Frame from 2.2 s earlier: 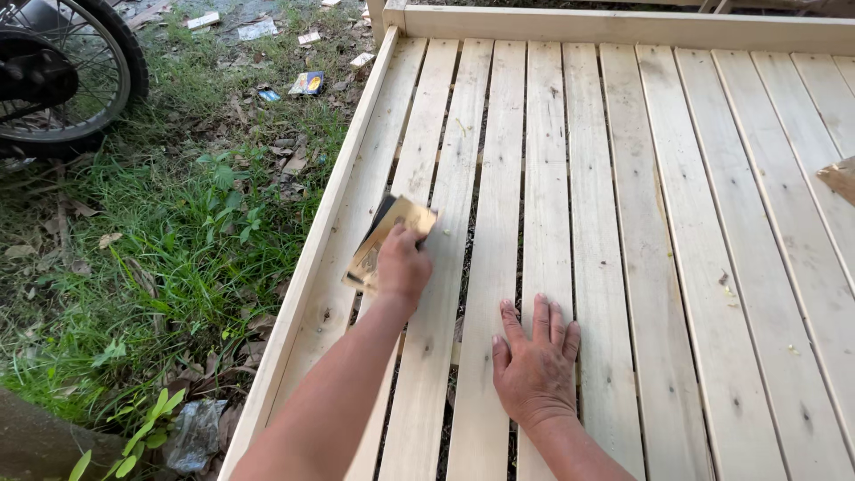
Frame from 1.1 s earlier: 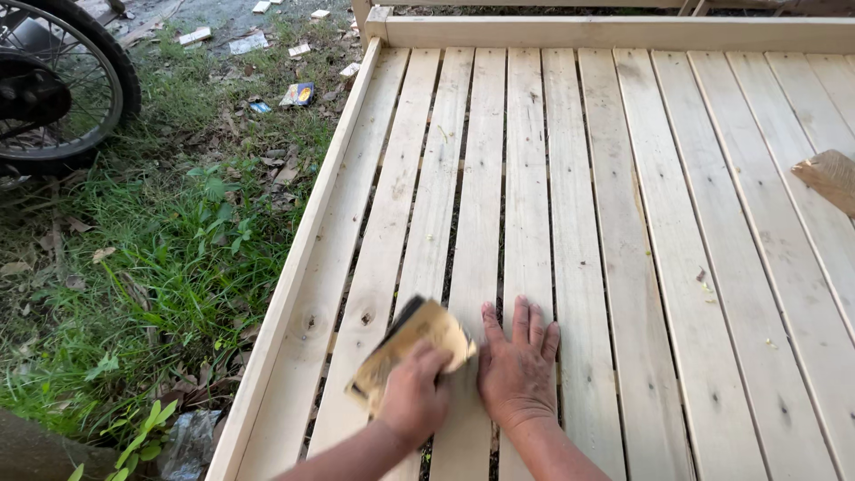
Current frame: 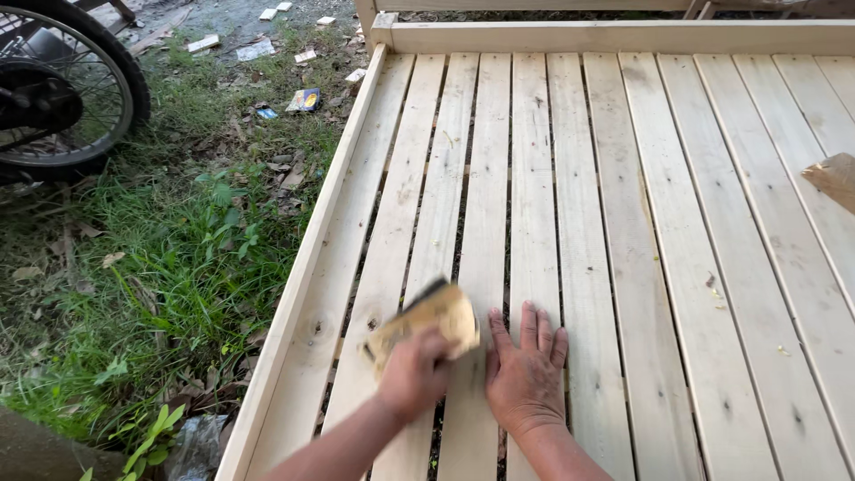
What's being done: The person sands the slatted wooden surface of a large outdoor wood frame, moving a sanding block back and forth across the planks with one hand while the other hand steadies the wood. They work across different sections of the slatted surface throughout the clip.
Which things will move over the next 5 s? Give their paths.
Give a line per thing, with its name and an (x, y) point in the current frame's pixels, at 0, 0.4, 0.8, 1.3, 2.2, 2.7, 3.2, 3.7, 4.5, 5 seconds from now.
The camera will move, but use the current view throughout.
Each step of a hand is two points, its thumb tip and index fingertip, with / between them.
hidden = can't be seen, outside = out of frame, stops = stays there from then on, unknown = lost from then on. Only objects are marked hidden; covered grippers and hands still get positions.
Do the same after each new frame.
folded tan and black sandpaper: (422, 331) (412, 256) (443, 394) (462, 347) (461, 310) (458, 339) (452, 379) (510, 323) (508, 305) (515, 403)
left hand: (443, 359)/(454, 348) (444, 265)/(449, 259) (477, 424)/(487, 409) (497, 360)/(496, 351) (492, 316)/(494, 316) (491, 348)/(493, 338) (484, 390)/(489, 375) (546, 328)/(547, 323) (542, 307)/(543, 298) (553, 423)/(557, 405)
right hand: (492, 350)/(496, 310) (499, 350)/(501, 310) (537, 359)/(528, 319) (564, 374)/(565, 332) (560, 376)/(563, 331) (556, 374)/(563, 330) (574, 370)/(572, 331) (594, 396)/(598, 354) (592, 400)/(595, 356) (586, 403)/(587, 368)

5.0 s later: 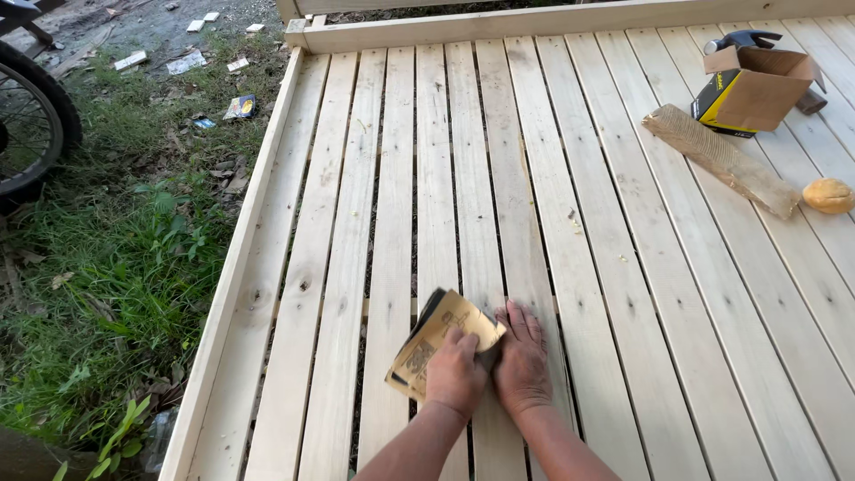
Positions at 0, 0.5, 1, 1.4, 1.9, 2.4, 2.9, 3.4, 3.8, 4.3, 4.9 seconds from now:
folded tan and black sandpaper: (444, 345) (437, 281) (476, 284) (551, 298) (531, 266) (518, 283) (548, 334) (577, 371) (579, 255) (583, 271) (602, 300)
left hand: (476, 355)/(478, 340) (464, 281)/(468, 275) (458, 265)/(461, 263) (408, 286)/(399, 261) (425, 284)/(402, 251) (426, 282)/(404, 249) (425, 271)/(409, 239) stops
right hand: (503, 336)/(501, 308) (503, 349)/(499, 314) (518, 311)/(509, 302) (524, 334)/(527, 290) (488, 297)/(485, 260) (485, 312)/(475, 282) (516, 369)/(506, 324) (549, 405)/(543, 372) (548, 274)/(551, 245) (554, 293)/(553, 263) (564, 316)/(571, 286)

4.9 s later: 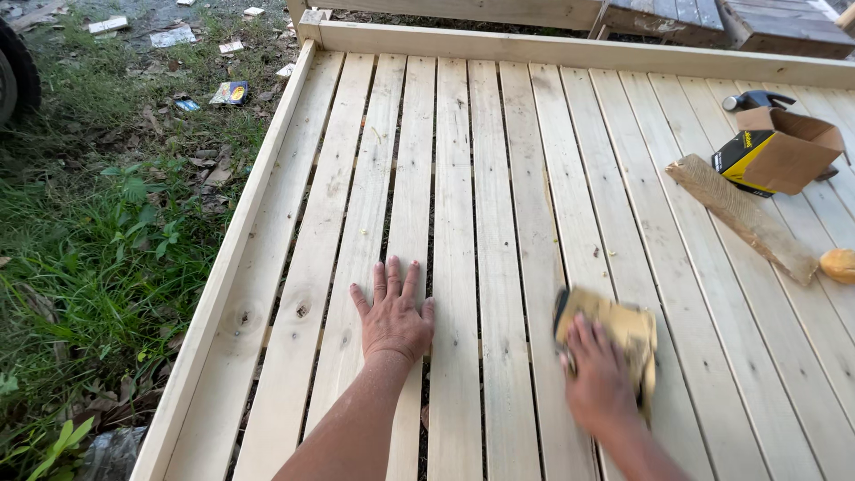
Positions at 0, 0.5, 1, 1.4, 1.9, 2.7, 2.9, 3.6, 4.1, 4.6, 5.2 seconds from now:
folded tan and black sandpaper: (605, 345) (609, 377) (614, 386) (642, 294) (681, 336) (609, 294) (511, 271) (523, 302) (495, 329) (565, 322) (567, 332)
right hand: (565, 357)/(573, 326) (570, 393)/(573, 357) (565, 403)/(576, 368) (594, 300)/(606, 263) (632, 343)/(643, 308) (571, 306)/(579, 284) (497, 296)/(488, 272) (524, 337)/(500, 305) (485, 368)/(473, 334) (526, 346)/(537, 314) (530, 359)/(531, 325)

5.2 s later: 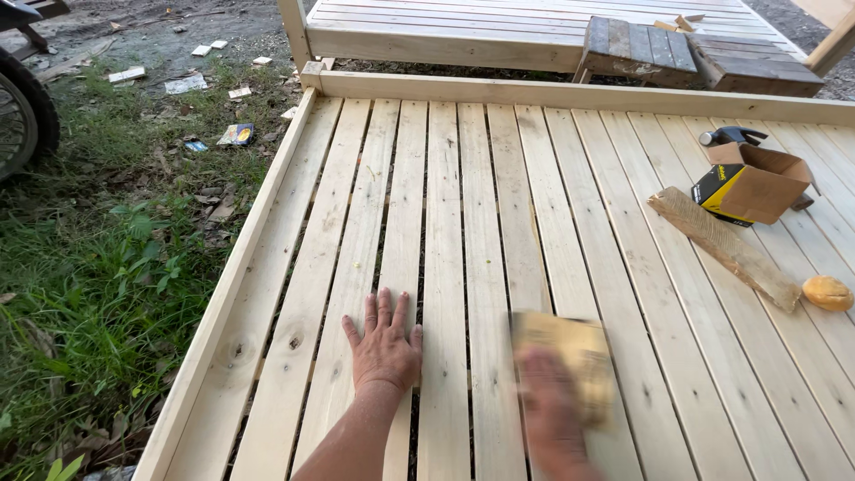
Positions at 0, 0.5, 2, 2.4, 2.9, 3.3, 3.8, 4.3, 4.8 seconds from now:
folded tan and black sandpaper: (561, 365) (560, 420) (558, 378) (563, 406) (572, 438) (576, 465) (572, 478) outside (556, 445)
right hand: (525, 393)/(525, 357) (542, 442)/(538, 406) (515, 371)/(524, 357) (516, 391)/(525, 378) (522, 426)/(541, 410) (529, 467)/(548, 448) (521, 469)/(545, 446) (515, 472)/(543, 444) (504, 437)/(529, 418)

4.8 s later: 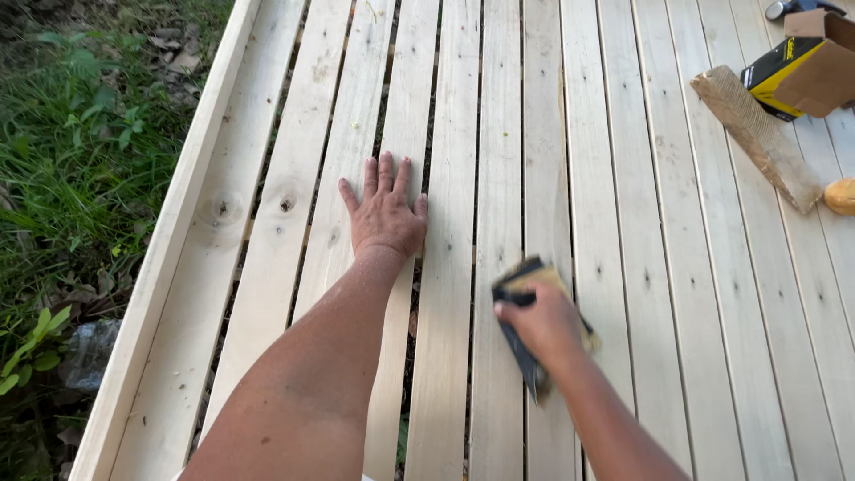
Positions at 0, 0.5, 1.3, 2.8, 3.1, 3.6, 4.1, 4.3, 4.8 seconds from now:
folded tan and black sandpaper: (542, 319) (544, 289) (549, 350) (536, 309) (535, 314) (529, 331) (528, 320) (526, 272) (526, 297)
right hand: (494, 310)/(519, 296) (498, 278)/(524, 266) (504, 336)/(535, 325) (491, 299)/(518, 286) (488, 303)/(520, 286) (483, 313)/(513, 295) (484, 301)/(509, 292) (481, 256)/(510, 245) (480, 277)/(514, 260)

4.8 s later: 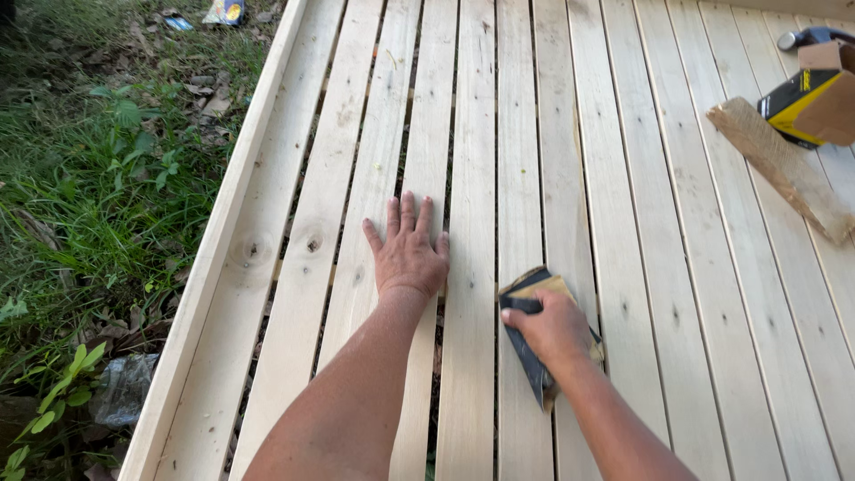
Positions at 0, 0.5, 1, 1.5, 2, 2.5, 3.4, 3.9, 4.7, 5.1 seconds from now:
folded tan and black sandpaper: (549, 330) (552, 361) (546, 387) (545, 355) (551, 324) (547, 309) (549, 349) (545, 302) (563, 419) (558, 326)
left hand: (443, 236)/(426, 199) (442, 232)/(426, 196) (443, 232)/(426, 195) (443, 228)/(424, 190) (443, 229)/(426, 191) (442, 227)/(423, 189) (442, 230)/(423, 192) (440, 230)/(420, 193) (439, 265)/(424, 224) (438, 264)/(424, 225)
right hand: (501, 311)/(535, 293) (506, 346)/(532, 334) (497, 365)/(527, 348) (496, 340)/(523, 324) (501, 305)/(530, 293) (500, 300)/(522, 290) (505, 333)/(528, 318) (499, 285)/(523, 268) (514, 393)/(543, 373) (515, 317)/(538, 306)

